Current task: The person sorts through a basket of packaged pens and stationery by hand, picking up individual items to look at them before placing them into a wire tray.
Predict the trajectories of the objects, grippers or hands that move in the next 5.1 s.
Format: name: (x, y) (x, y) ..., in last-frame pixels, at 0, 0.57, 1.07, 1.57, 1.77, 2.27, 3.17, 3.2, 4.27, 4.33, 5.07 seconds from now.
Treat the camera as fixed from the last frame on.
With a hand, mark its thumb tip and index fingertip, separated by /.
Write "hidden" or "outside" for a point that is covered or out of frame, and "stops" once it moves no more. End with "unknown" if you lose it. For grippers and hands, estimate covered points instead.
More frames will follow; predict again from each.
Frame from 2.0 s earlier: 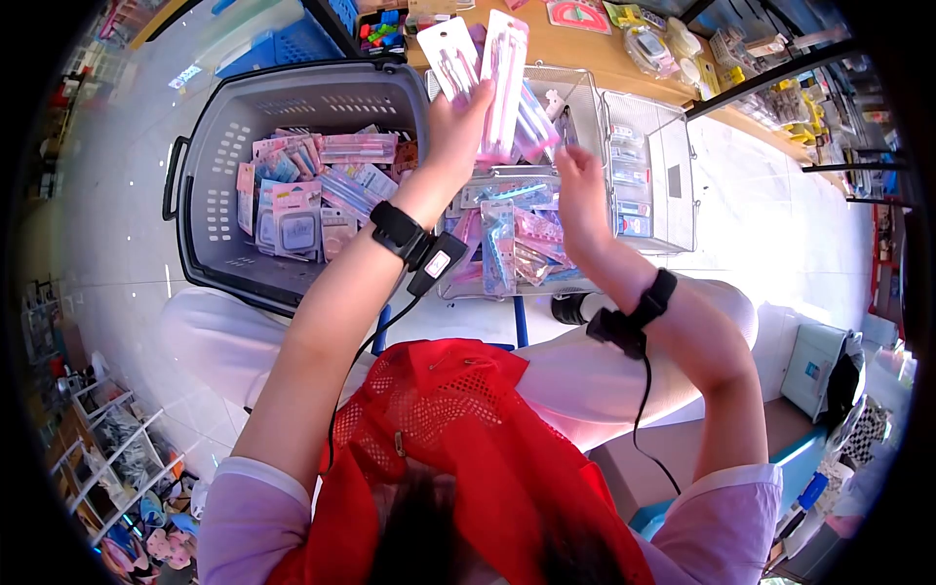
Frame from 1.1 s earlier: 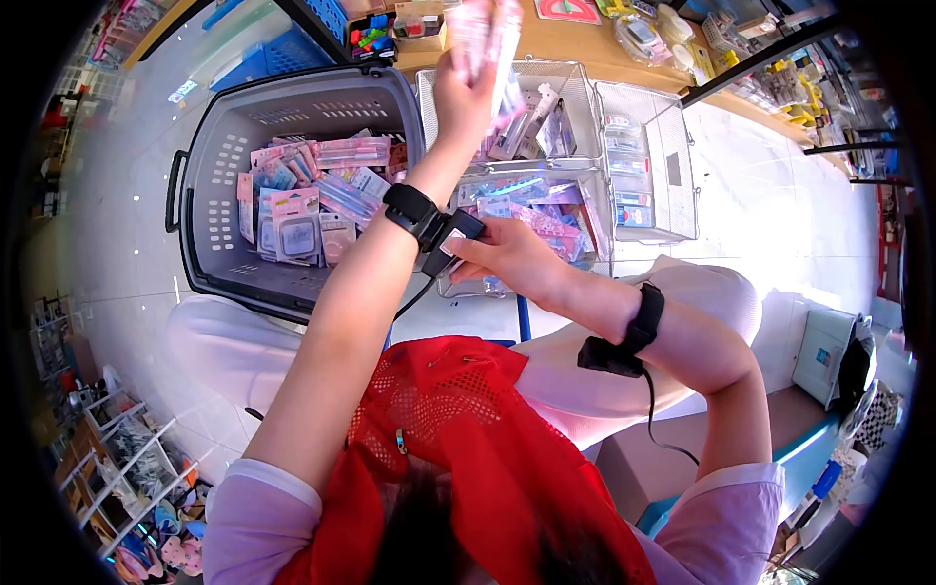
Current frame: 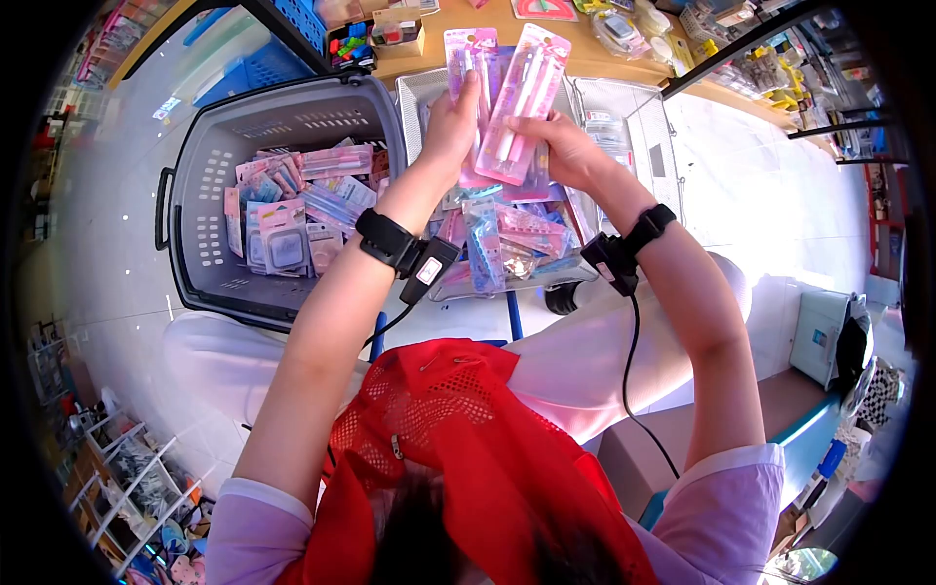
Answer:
bunch of pink and purple pen packs: (509, 105) (515, 106) (612, 46) (633, 35) (643, 34) (526, 54) (538, 24) (539, 27) (495, 98) stops
left hand: (473, 74)/(491, 88) (469, 73)/(483, 77) (593, 184)/(585, 190) (653, 207)/(651, 217) (649, 220)/(635, 221) (640, 221)/(626, 224) (532, 122)/(524, 118) (517, 107)/(510, 103) (481, 112)/(486, 94) stops
right hand: (510, 119)/(500, 106) (515, 115)/(498, 105) (605, 37)/(597, 34) (659, 18)/(615, 0) (624, 17)/(624, 16) (566, 67)/(557, 31) (537, 72)/(549, 50) (537, 71)/(547, 51) (556, 97)/(561, 81) (561, 96)/(567, 80) (514, 110)/(526, 86)

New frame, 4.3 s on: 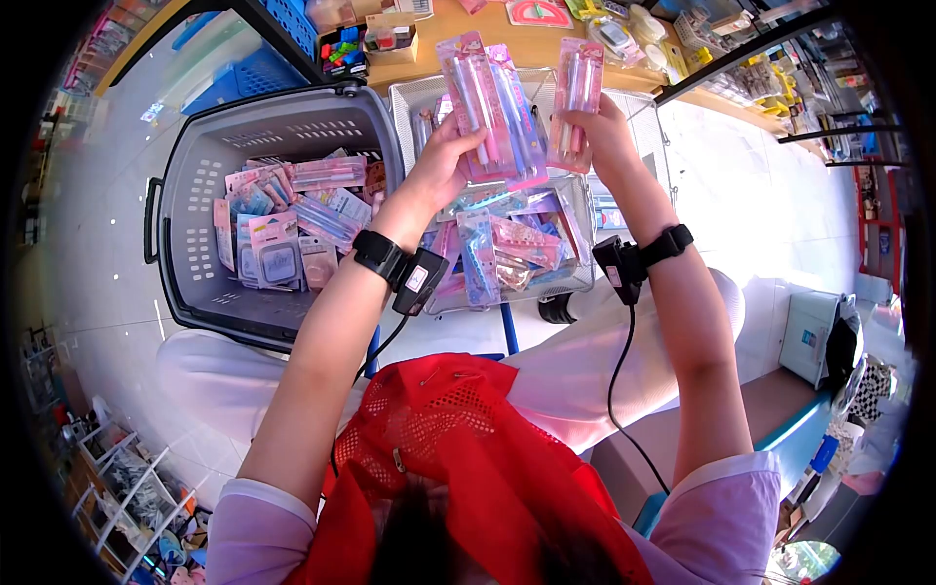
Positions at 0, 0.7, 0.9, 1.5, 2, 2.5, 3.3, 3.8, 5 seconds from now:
bunch of pink and purple pen packs: (497, 114) (495, 115) (498, 106) (498, 108) (493, 109) (496, 117) (502, 135) (471, 140) hidden
left hand: (483, 129)/(490, 110) (482, 128)/(488, 110) (475, 123)/(483, 110) (486, 125)/(499, 112) (493, 137)/(493, 115) (495, 139)/(494, 130) (494, 145)/(498, 131) (272, 160)/(279, 124) (151, 154)/(167, 134)
right hand: (564, 112)/(569, 95) (517, 128)/(528, 101) (540, 113)/(559, 90) (526, 113)/(521, 109) (558, 112)/(563, 108) (517, 122)/(513, 124) (506, 145)/(501, 159) (461, 137)/(462, 143) (297, 32)/(296, 24)

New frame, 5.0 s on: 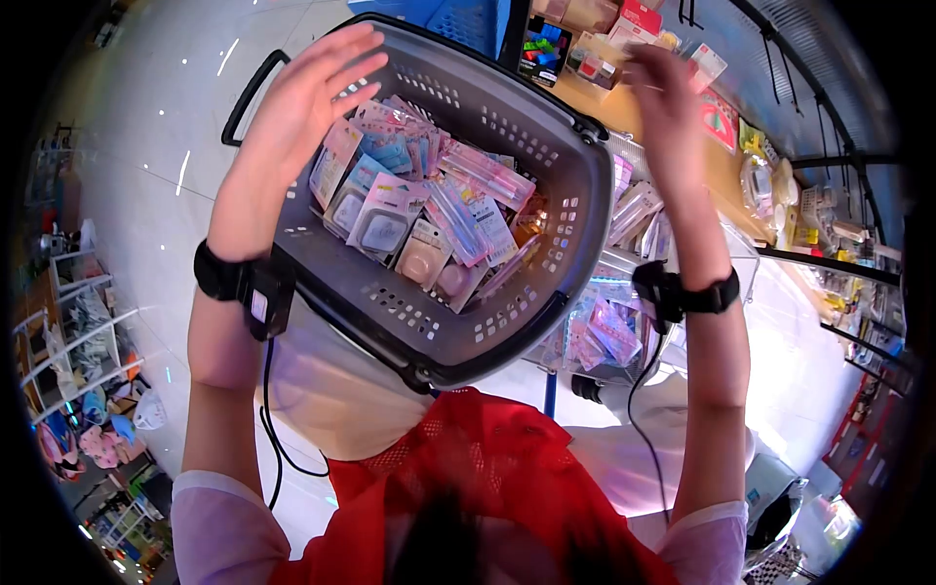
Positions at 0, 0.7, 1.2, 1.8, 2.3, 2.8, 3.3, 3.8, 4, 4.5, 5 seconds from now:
pink pack of white pens: (487, 174) (483, 142) (424, 182) (420, 204) (451, 117) (557, 168) (490, 164) (465, 267) (425, 257) (556, 188) (512, 176)
pack of blue pens: (456, 221) (456, 221) hidden hidden (432, 68) (475, 148) (462, 157) (445, 211) (405, 216) (523, 161) (458, 150)
pink pen pack with white back: (491, 227) (491, 227) hidden hidden (404, 211) (429, 172) (437, 160) (346, 170) (378, 135) (433, 118) (442, 141)
left hand: (344, 47)/(371, 32) (180, 60)/(208, 34) (199, 57)/(222, 33) (248, 56)/(270, 31) (398, 95)/(448, 108) (467, 160)/(478, 142) (435, 128)/(453, 134) (311, 104)/(331, 117) (339, 82)/(387, 97) (411, 113)/(450, 91) (445, 152)/(484, 143)
right hand: (632, 67)/(629, 52) (484, 160)/(506, 148) (428, 220)/(449, 199) (416, 223)/(441, 203) (457, 139)/(443, 120) (559, 196)/(546, 161) (461, 159)/(482, 153) (453, 222)/(428, 212) (400, 236)/(402, 213) (543, 154)/(544, 158) (477, 154)/(506, 134)

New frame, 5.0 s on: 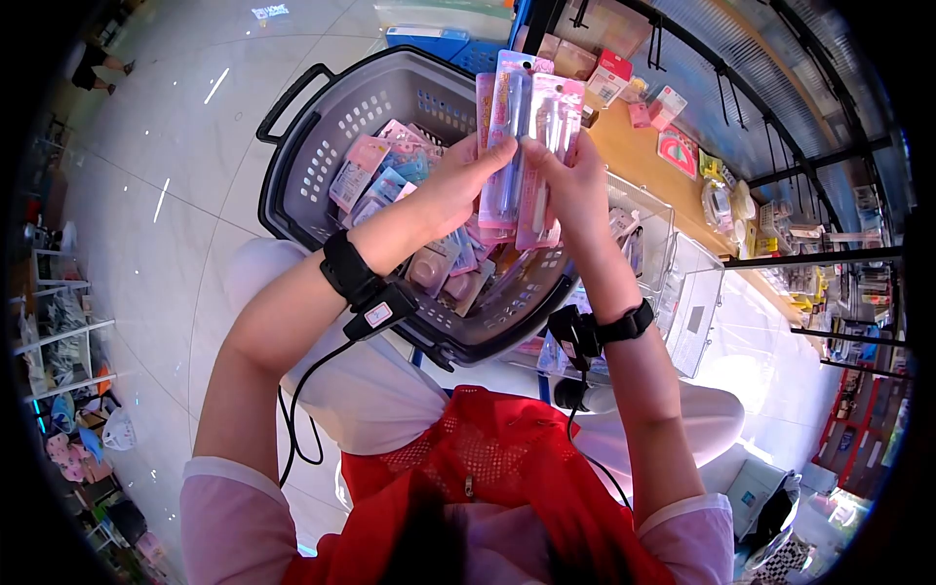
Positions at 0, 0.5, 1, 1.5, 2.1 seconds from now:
pink pack of white pens: (550, 158) (554, 145) (536, 156) (519, 172) (609, 177)
pack of blue pens: (507, 143) (512, 151) (509, 135) (492, 163) (594, 169)
pink pen pack with white back: (484, 143) (487, 144) (478, 142) (483, 158) (586, 169)
left hand: (511, 136)/(527, 140) (520, 153)/(525, 140) (509, 144)/(515, 144) (509, 148)/(516, 148) (520, 150)/(525, 142)
right hand: (529, 141)/(542, 134) (551, 135)/(554, 125) (541, 140)/(533, 140) (511, 162)/(522, 154) (598, 194)/(594, 180)

